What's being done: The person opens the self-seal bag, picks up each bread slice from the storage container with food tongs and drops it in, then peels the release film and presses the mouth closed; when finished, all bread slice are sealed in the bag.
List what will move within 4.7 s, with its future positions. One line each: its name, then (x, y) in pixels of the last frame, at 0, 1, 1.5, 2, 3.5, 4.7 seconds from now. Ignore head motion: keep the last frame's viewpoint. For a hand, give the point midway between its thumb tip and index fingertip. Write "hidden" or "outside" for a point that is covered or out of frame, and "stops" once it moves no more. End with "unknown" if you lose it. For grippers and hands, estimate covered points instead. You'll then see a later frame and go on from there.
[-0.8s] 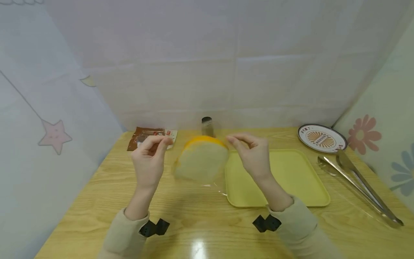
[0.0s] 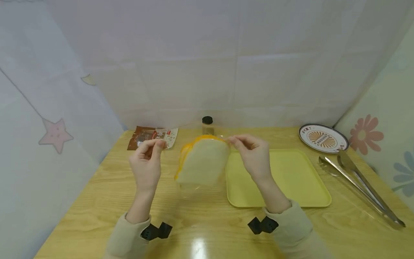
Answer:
clear self-seal bag with bread slices: (202, 163) (199, 170) (198, 172) (200, 175) (199, 179) (202, 181)
left hand: (161, 142) (161, 145) (164, 145) (163, 148) (168, 151) (171, 154)
right hand: (224, 138) (221, 145) (219, 146) (221, 146) (170, 150) (168, 153)

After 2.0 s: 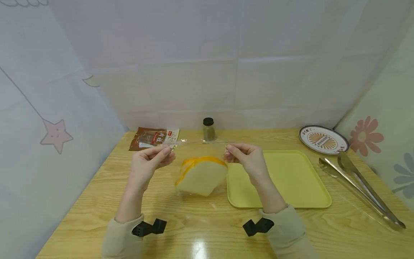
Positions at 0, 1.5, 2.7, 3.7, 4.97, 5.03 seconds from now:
thin clear release film strip: (201, 142) hidden hidden hidden (228, 128) (231, 128)
left hand: (165, 149) (169, 152) (172, 155) (173, 153) (167, 147) (167, 147)
right hand: (221, 147) (172, 151) (170, 153) (178, 141) (240, 110) (245, 108)

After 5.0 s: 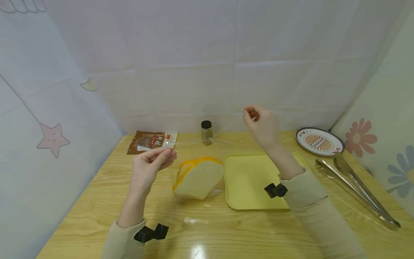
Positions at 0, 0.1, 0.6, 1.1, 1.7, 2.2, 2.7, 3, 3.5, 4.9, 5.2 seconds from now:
thin clear release film strip: (226, 130) (230, 130) (258, 122) (282, 146) hidden hidden hidden hidden hidden (213, 222) (213, 222)
right hand: (239, 112) (243, 111) (277, 107) (281, 119) (197, 220) (184, 220) (187, 221) (190, 237) (189, 208) (217, 153) (219, 150)

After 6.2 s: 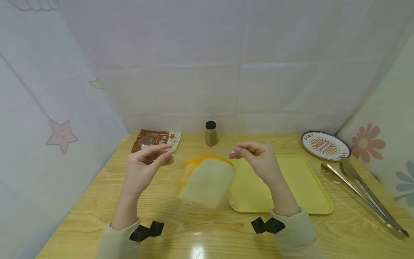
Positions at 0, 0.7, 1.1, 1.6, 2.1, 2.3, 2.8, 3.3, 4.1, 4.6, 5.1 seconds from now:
left hand: (164, 153) (169, 161) (168, 165) (168, 169) (169, 166) (171, 164) (170, 154) (170, 159) (174, 160) stops
right hand: (228, 150) (228, 153) (230, 157) (231, 158) (228, 158) (225, 158) (228, 157) (228, 156) (186, 163) (183, 166) (195, 165)

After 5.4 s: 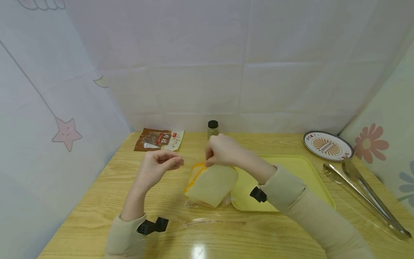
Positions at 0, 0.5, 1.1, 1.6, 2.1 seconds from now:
clear self-seal bag with bread slices: (210, 183) (211, 183) (208, 180) (204, 191) (203, 190)
right hand: (202, 165) (218, 166) (230, 161) (227, 165) (222, 164)

